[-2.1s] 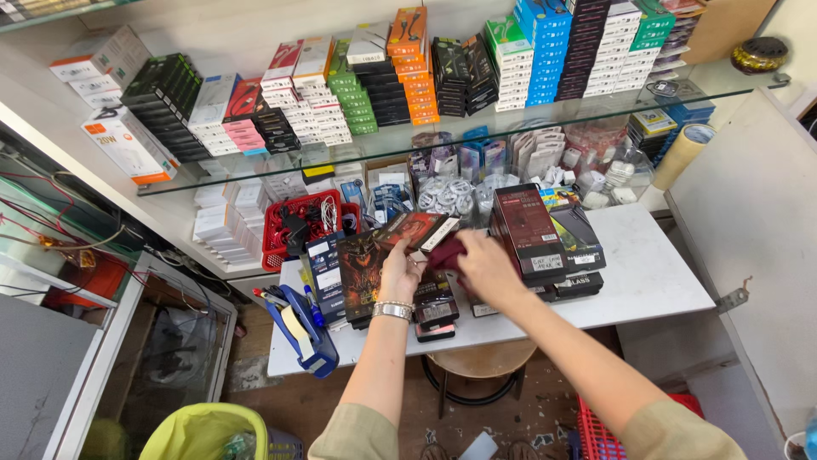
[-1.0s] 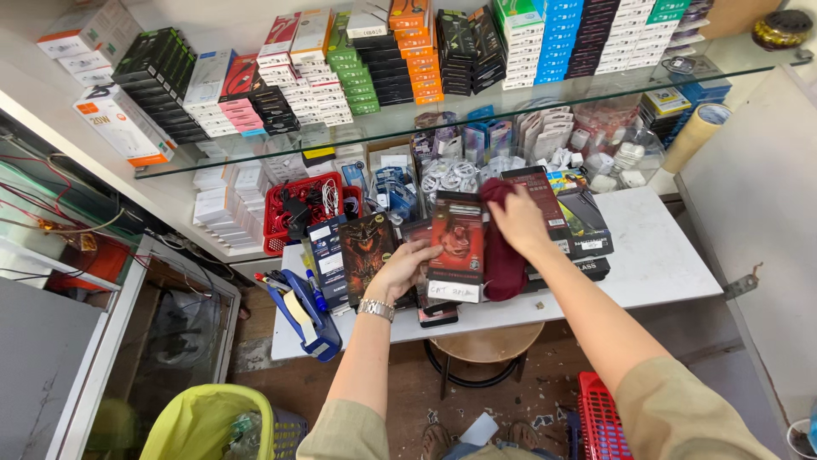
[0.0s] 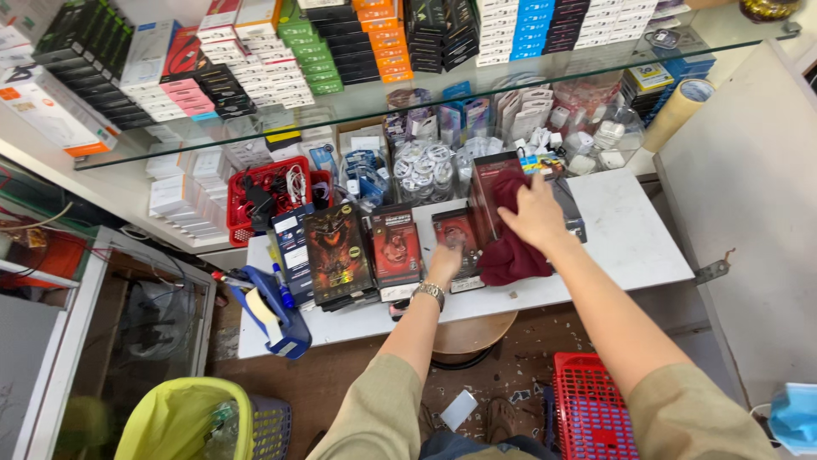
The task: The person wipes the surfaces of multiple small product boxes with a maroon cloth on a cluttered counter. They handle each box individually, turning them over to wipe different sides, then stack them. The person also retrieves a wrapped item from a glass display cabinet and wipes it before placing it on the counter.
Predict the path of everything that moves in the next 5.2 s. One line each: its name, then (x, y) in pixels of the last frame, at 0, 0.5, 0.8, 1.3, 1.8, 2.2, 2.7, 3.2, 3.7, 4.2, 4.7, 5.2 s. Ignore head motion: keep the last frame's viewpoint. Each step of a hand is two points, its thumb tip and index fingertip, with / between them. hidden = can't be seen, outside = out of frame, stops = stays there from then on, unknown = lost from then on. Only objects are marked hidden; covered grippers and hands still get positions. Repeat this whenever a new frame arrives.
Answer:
maroon cloth: (511, 243) (508, 250) (507, 251) (441, 269) (453, 281) (449, 285) (446, 286) (428, 295) (410, 265) (438, 320) (461, 294) (549, 291)
plastic-wrapped red gorilla box with white label: (457, 243) (463, 246) (468, 238) (430, 228) (412, 288) (412, 306) (399, 313) (395, 256) (378, 241) (440, 264) (402, 241) (395, 248)
left hand: (463, 242)/(454, 250) (444, 253)/(446, 262) (460, 253)/(444, 260) (420, 244)/(422, 237) (405, 265)/(409, 264) (406, 278)/(413, 275) (395, 275)/(398, 279) (376, 239)/(380, 245) (378, 241)/(387, 247) (422, 253)/(422, 251) (390, 237)/(389, 243) (418, 235)/(395, 216)
right hand: (501, 209)/(524, 196) (499, 220)/(517, 209) (498, 213)/(516, 205) (426, 232)/(431, 210) (444, 222)/(449, 213) (422, 229)/(435, 223) (428, 242)/(430, 241) (420, 252)/(417, 249) (407, 285)/(409, 264) (458, 224)/(434, 227) (467, 232)/(446, 250) (560, 220)/(537, 230)

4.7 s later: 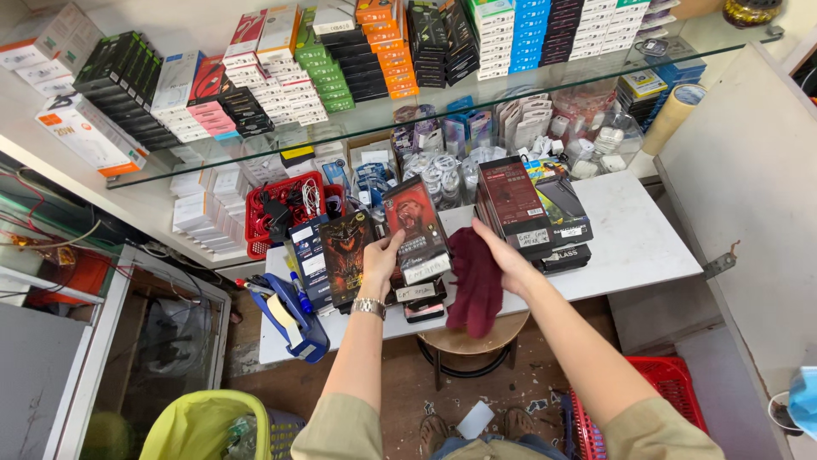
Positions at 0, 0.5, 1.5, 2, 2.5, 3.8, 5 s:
maroon cloth: (474, 281) (558, 274) (543, 243) (476, 235) (499, 277) (479, 304) (552, 285)
plastic-wrapped red gorilla box with white label: (416, 230) (410, 236) (408, 244) stops
dark red glass protector box with white label: (514, 204) (514, 204) (511, 208) (496, 242) (467, 231) (457, 232) (444, 238)
left hand: (404, 232)/(403, 240) (430, 230)/(408, 213) (487, 232)/(490, 232) (469, 257)/(473, 249) (451, 244)/(455, 235) (447, 238)/(447, 238) (484, 233)/(477, 234)
right hand: (477, 222)/(458, 240) (565, 205)/(544, 217) (510, 230)/(518, 231) (478, 254)/(495, 253) (495, 198)/(490, 206) (480, 254)/(471, 256) (533, 264)/(529, 263)

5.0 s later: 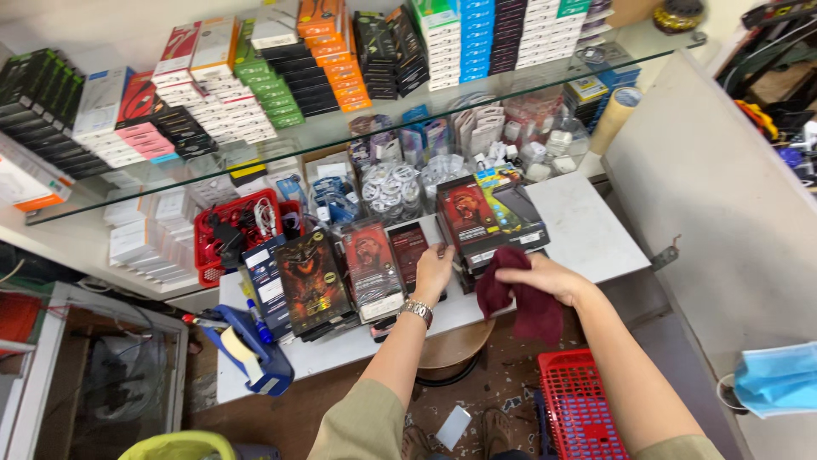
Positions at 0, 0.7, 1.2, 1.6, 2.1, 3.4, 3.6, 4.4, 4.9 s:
maroon cloth: (521, 294) (511, 278) (460, 261) (464, 255) (416, 248) (446, 304) (448, 308) (480, 305) (457, 313)
red and black gorilla box: (470, 220) (473, 226) (442, 254) (403, 252) (423, 284) (419, 243) (409, 239) (421, 247) (416, 263)
left hand: (451, 244)/(445, 245) (463, 232)/(458, 238) (423, 260)/(426, 251) (386, 254)/(386, 244) (405, 261)/(404, 240) (404, 237)/(404, 239) (392, 229)/(395, 232) (407, 236)/(397, 234) (391, 259)/(386, 254)
right hand: (501, 274)/(497, 273) (498, 250)/(510, 252) (445, 262)/(452, 260) (446, 240)/(467, 230) (408, 267)/(400, 236) (451, 224)/(423, 229) (452, 232)/(424, 241) (469, 247)/(469, 237) (436, 261)/(446, 256)

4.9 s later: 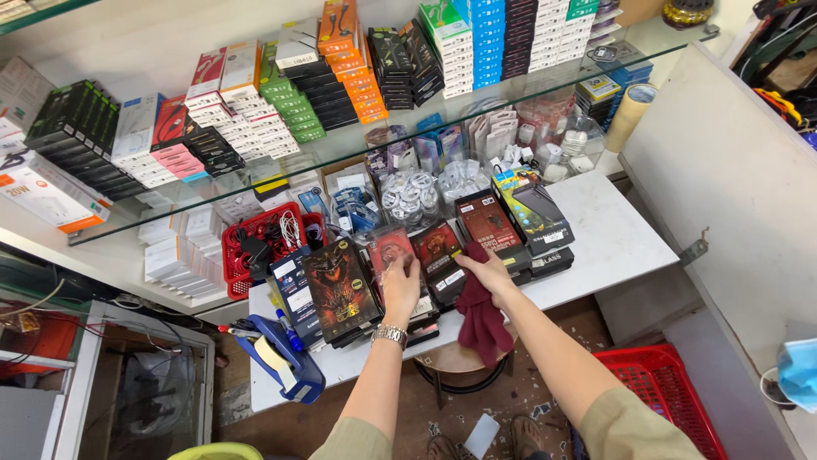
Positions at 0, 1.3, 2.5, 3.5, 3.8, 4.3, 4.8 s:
maroon cloth: (483, 310) (604, 295) (558, 315) (518, 223) (505, 218) (501, 218) (496, 222)
red glass protector box with yellow sticker: (492, 229) (492, 229) (486, 234) (483, 243) (473, 246) (470, 248) (460, 254)
yellow and blue screen protector box: (534, 210) (553, 192) (550, 201) stops
left hand: (415, 259)/(410, 255) (542, 222)/(536, 222) (476, 255)/(470, 255) (459, 268)/(461, 249) (459, 246)/(458, 232) (453, 247)/(457, 235) (446, 249)/(450, 234)
right hand: (459, 259)/(469, 255) (584, 253)/(579, 254) (533, 280)/(529, 265) (511, 199)/(507, 191) (492, 196)/(492, 182) (488, 192)/(489, 181) (467, 211)/(465, 181)

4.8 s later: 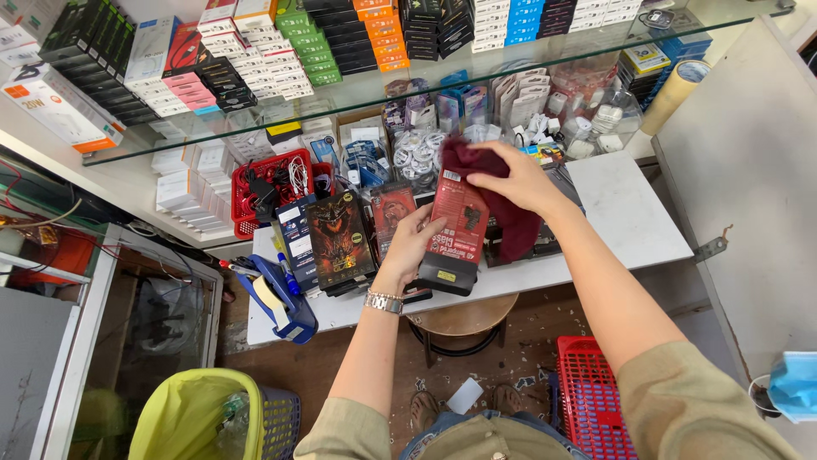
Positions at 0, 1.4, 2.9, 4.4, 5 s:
maroon cloth: (500, 198) (498, 279) (559, 214) (515, 241) (494, 282)
red glass protector box with yellow sticker: (457, 227) (443, 239) (450, 261) stops
red and black gorilla box: hidden (495, 197) (476, 191) (482, 223) (451, 229)
left hand: (444, 220)/(451, 205) (418, 208)/(416, 201) (451, 196)/(455, 196) (462, 237)/(465, 224) (438, 228)/(426, 225)
right hand: (471, 183)/(474, 151) (471, 237)/(495, 223) (601, 180)/(593, 171) (510, 160)/(515, 154) (485, 239)/(484, 226)

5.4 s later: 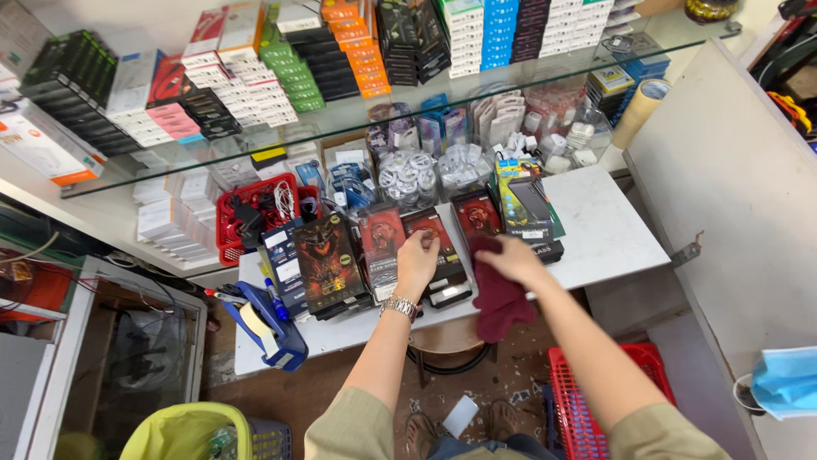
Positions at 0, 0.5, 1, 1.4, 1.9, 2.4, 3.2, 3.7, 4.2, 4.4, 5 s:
maroon cloth: (499, 294) (561, 259) (560, 257) (566, 253) (497, 227) (478, 235) (543, 236) (575, 253) (575, 258) (574, 259) (489, 235)
red and black gorilla box: (477, 218) (478, 223) (480, 220) (468, 215) (449, 207) (460, 199) (430, 223) (437, 227) stops
red and black gorilla box: hidden hidden hidden hidden hidden hidden (478, 230) (478, 224) (471, 233) (473, 225) (459, 224)
left hand: (438, 238)/(432, 234) (476, 241)/(465, 247) (479, 234)/(461, 239) (459, 229)/(445, 226) (426, 210)/(434, 211) (445, 220)/(446, 211) (435, 239)/(407, 219) (482, 242)/(471, 227) (470, 253)/(456, 257) (479, 246)/(468, 252) (456, 213)/(461, 217)
right hand: (479, 256)/(491, 243) (552, 231)/(556, 225) (545, 229)/(554, 218) (546, 213)/(547, 212) (513, 177)/(510, 173) (471, 223)/(463, 199) (551, 186)/(544, 184) (577, 206)/(569, 205) (570, 215)/(563, 216) (570, 215)/(562, 215) (482, 245)/(477, 214)

